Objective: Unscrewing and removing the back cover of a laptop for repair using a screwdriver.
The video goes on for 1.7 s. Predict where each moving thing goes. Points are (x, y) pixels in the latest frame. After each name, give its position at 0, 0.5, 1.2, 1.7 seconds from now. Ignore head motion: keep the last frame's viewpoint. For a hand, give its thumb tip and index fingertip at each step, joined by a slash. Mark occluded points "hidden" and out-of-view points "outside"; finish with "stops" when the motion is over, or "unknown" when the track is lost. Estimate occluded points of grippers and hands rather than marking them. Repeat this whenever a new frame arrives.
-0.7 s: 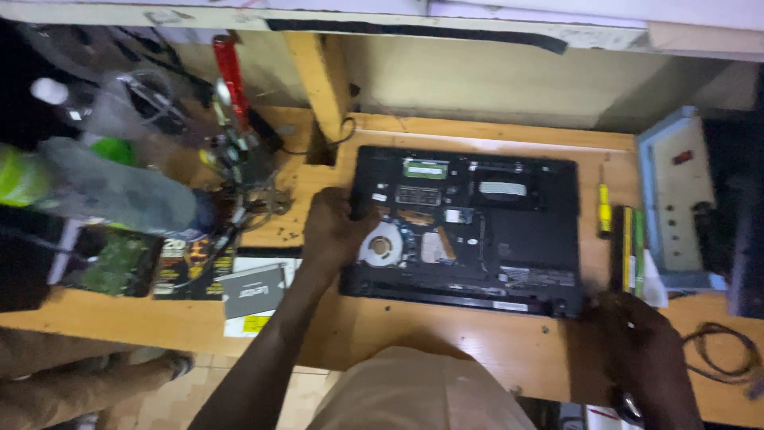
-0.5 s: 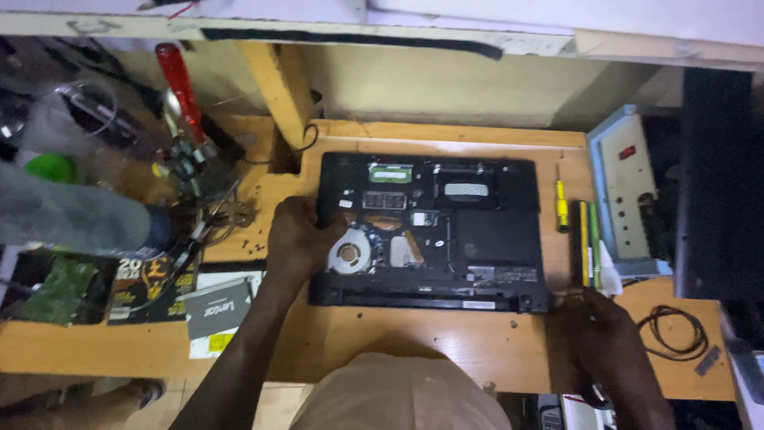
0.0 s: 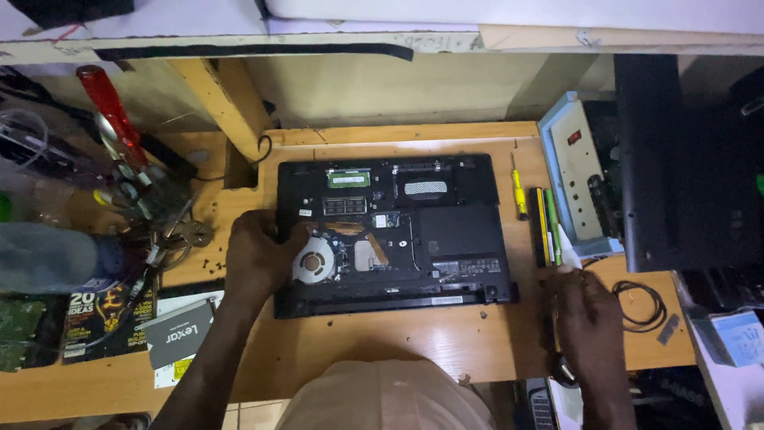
small thin metal screwdriver: (556, 274) (537, 289) (512, 286) (512, 279)
left hand: (305, 225)/(278, 248) (479, 326)/(493, 263) (493, 307)/(511, 274) (491, 314)/(511, 267)
right hand: (567, 271)/(542, 284) (556, 278)/(541, 282) (517, 304)/(507, 287) (523, 282)/(515, 286)

